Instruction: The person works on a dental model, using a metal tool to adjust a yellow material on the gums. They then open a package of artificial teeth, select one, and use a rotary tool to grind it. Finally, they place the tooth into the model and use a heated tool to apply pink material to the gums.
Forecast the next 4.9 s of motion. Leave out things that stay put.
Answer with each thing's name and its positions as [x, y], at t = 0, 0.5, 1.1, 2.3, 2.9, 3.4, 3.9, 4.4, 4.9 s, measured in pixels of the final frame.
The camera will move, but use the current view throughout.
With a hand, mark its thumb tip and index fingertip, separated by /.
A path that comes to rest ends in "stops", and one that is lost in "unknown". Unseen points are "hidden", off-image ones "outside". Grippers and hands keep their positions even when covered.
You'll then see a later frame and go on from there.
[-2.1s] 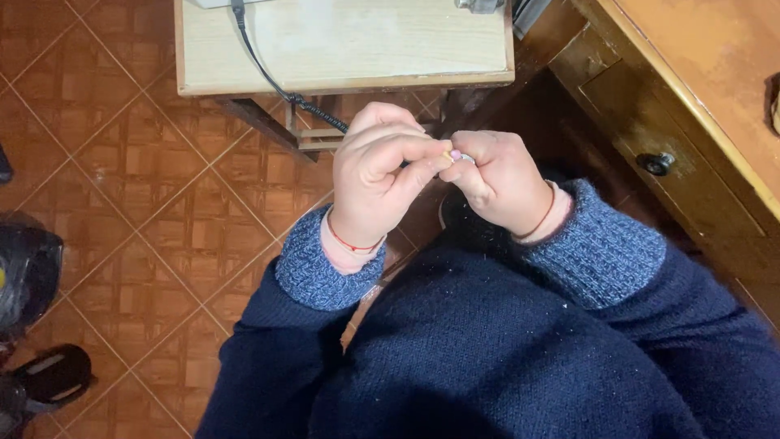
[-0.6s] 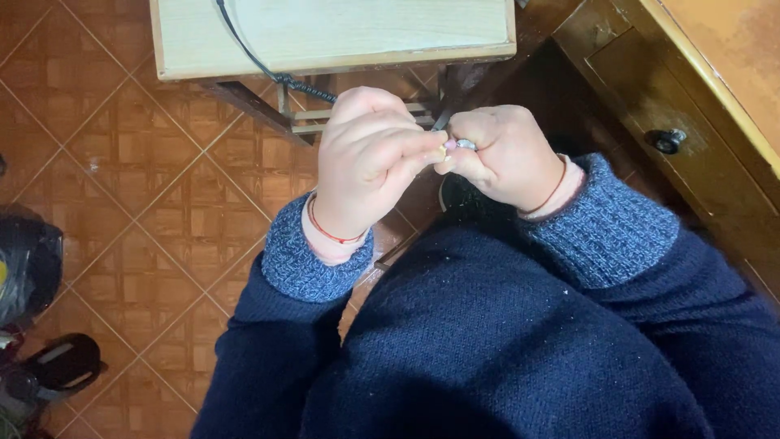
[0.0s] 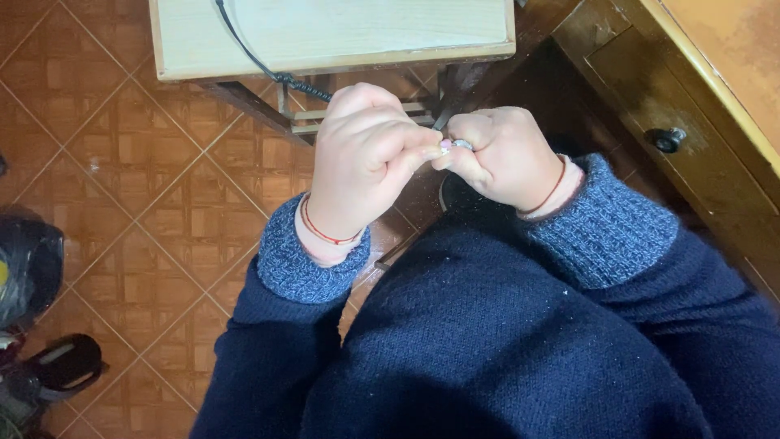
dark rotary grinding handpiece: [467, 145] [467, 140] [467, 142] [497, 120] [494, 104] [511, 68] [535, 49] outside [309, 13]
small artificial tooth: [441, 148] [440, 139] [443, 143] [439, 131] [435, 134] hidden hidden hidden hidden
left hand: [442, 146]/[436, 143] [438, 143]/[432, 135] [445, 145]/[440, 137] [439, 134]/[432, 122] [435, 136]/[427, 127] outside [385, 69]/[388, 63] [383, 50]/[376, 48] [348, 16]/[346, 17]
right hand: [429, 156]/[460, 153] [430, 152]/[457, 149] [434, 153]/[445, 158] [447, 131]/[444, 139] [453, 123]/[455, 123] [472, 92]/[520, 50] [468, 69]/[500, 36] [515, 126]/[518, 74] outside

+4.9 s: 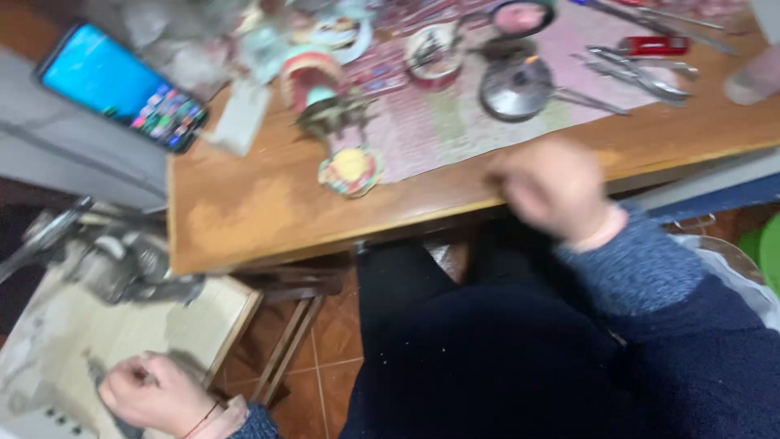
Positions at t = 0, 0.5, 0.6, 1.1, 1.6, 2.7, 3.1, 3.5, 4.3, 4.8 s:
dark rotary grinding handpiece: [116, 405] [144, 326] stops
dental model on hinged articulator: [335, 124] [335, 124] [335, 124] [335, 124] [344, 103] [408, 95] [410, 97] [410, 96] [412, 94] [405, 97]
slim metal wax spatula: [592, 101] [610, 89] [613, 87] [626, 82] [610, 78] [619, 44] [621, 47] [631, 48] [623, 74] [572, 115]
left hand: [155, 363]/[155, 363] [304, 141]/[296, 138] [299, 139]/[292, 131] [309, 109]/[265, 49] [335, 81]/[326, 56] [390, 70]/[374, 45] [391, 74]/[376, 48] [393, 71]/[378, 49] [389, 69]/[374, 51] [373, 71]/[363, 60]
right hand: [505, 177]/[496, 172] [619, 103]/[611, 95] [608, 111]/[604, 87] [630, 76]/[606, 74] [640, 68]/[608, 73] [649, 49]/[620, 58] [643, 42]/[617, 42] [652, 39]/[624, 42] [662, 56]/[619, 71] [621, 94]/[583, 112]

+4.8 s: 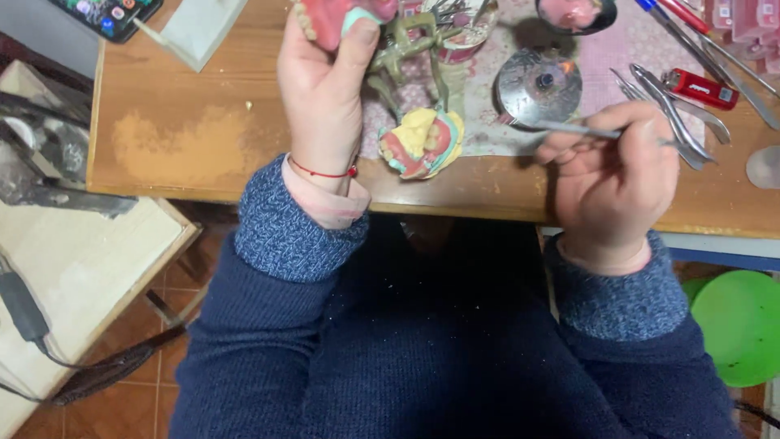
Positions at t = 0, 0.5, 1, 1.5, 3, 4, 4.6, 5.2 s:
dental model on hinged articulator: [400, 67] [396, 76] [396, 82] [394, 81] [395, 82] [426, 76] stops
slim metal wax spatula: [591, 132] [532, 177] [535, 185] [517, 189] [521, 204] [622, 137] [599, 113] [599, 113]
left hand: [365, 22]/[355, 4] [365, 24]/[344, 38] [371, 27]/[352, 42] [381, 32]/[370, 48] [380, 35]/[364, 14] [435, 43]/outside [429, 47]/outside [426, 48]/[411, 32]
right hand: [654, 120]/[603, 129] [554, 178]/[520, 177] [540, 208]/[517, 187] [504, 201]/[493, 186] [514, 214]/[498, 199] [632, 141]/[632, 134] [543, 149]/[569, 165] [530, 151]/[543, 162]

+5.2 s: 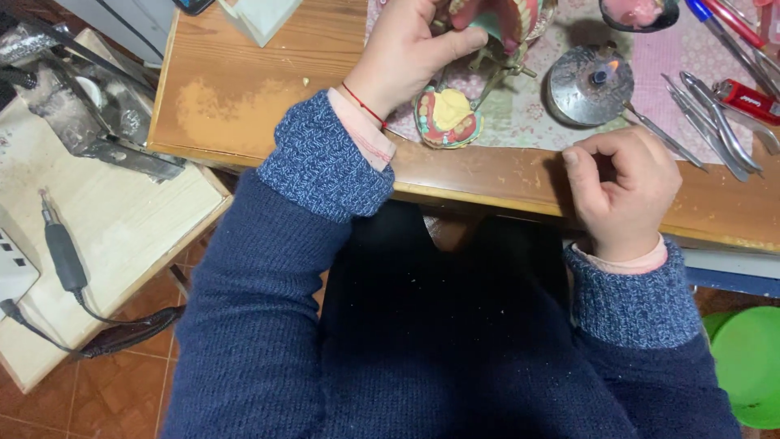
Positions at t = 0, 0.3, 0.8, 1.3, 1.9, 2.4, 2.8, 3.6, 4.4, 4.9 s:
small artificial tooth: [306, 82] [306, 82] [306, 82] [366, 106] [456, 142] [441, 144] [433, 147] hidden [431, 141] [433, 138]
dental model on hinged articulator: [475, 67] [475, 65] [439, 85] stops
left hand: [481, 41]/[468, 24] [483, 46]/[475, 17] [284, 67]/[280, 63] [348, 96]/[341, 91] [452, 148]/[455, 127] [419, 166]/[402, 132] [425, 157]/[403, 140] [425, 157]/[408, 135] stops
right hand: [573, 150]/[584, 162] [572, 148]/[583, 159] [590, 144]/[619, 137] [575, 139]/[587, 144] [457, 149]/[451, 132] [449, 147]/[450, 136] [440, 150]/[440, 139] [430, 145]/[431, 135] [436, 147]/[438, 138] [436, 149]/[438, 137]

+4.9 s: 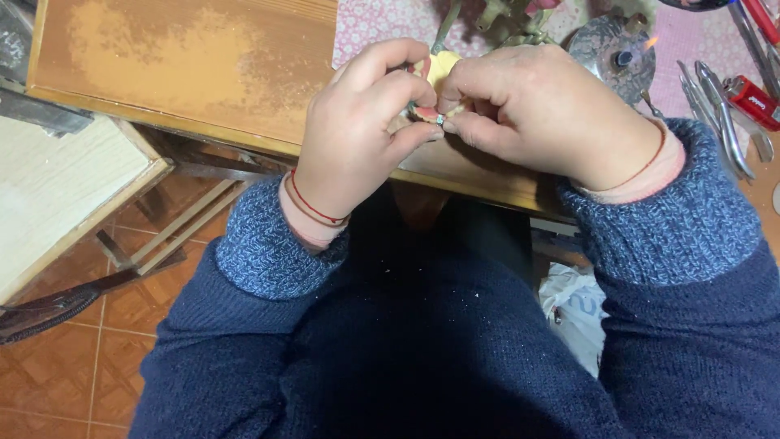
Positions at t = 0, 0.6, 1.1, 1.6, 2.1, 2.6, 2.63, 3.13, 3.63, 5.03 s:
dental model on hinged articulator: [467, 41] [467, 41] [467, 41] [467, 41] [467, 41] [467, 41] [467, 41] [467, 41] [467, 41] [516, 47]
left hand: [436, 133]/[423, 103] [436, 134]/[423, 103] [435, 134]/[422, 105] [435, 134]/[421, 106] [434, 133]/[423, 103] [435, 131]/[422, 104] [435, 131]/[422, 104] [434, 132]/[422, 104] [434, 134]/[423, 106] outside
right hand: [453, 126]/[457, 112] [453, 127]/[455, 111] [452, 128]/[455, 113] [450, 130]/[452, 112] [455, 128]/[453, 111] [454, 126]/[452, 110] [455, 126]/[452, 110] [457, 133]/[456, 110] [452, 126]/[453, 114] [470, 150]/[514, 100]

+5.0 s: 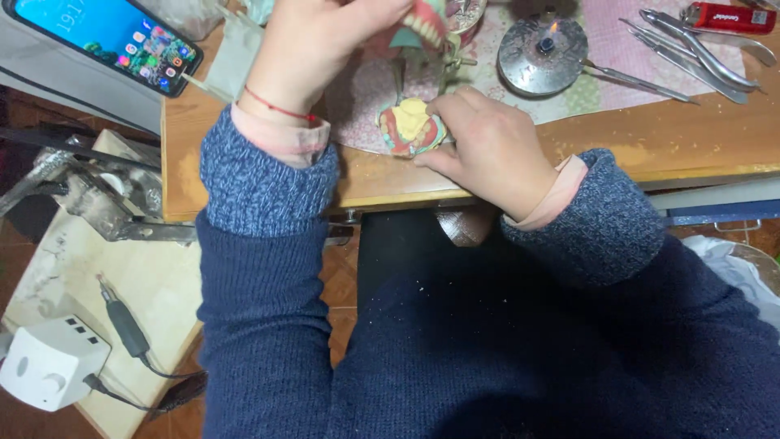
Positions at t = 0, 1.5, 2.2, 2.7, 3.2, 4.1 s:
dental model on hinged articulator: [414, 76] [414, 116] [402, 102] [397, 113] [399, 106] [403, 102]
left hand: [385, 7]/outside [410, 99]/[404, 59] [409, 45]/[414, 42] unknown
right hand: [420, 162]/[433, 111] [437, 163]/[436, 128] [420, 170]/[425, 120] [416, 164]/[404, 146] [411, 165]/[404, 148] [417, 162]/[411, 151]

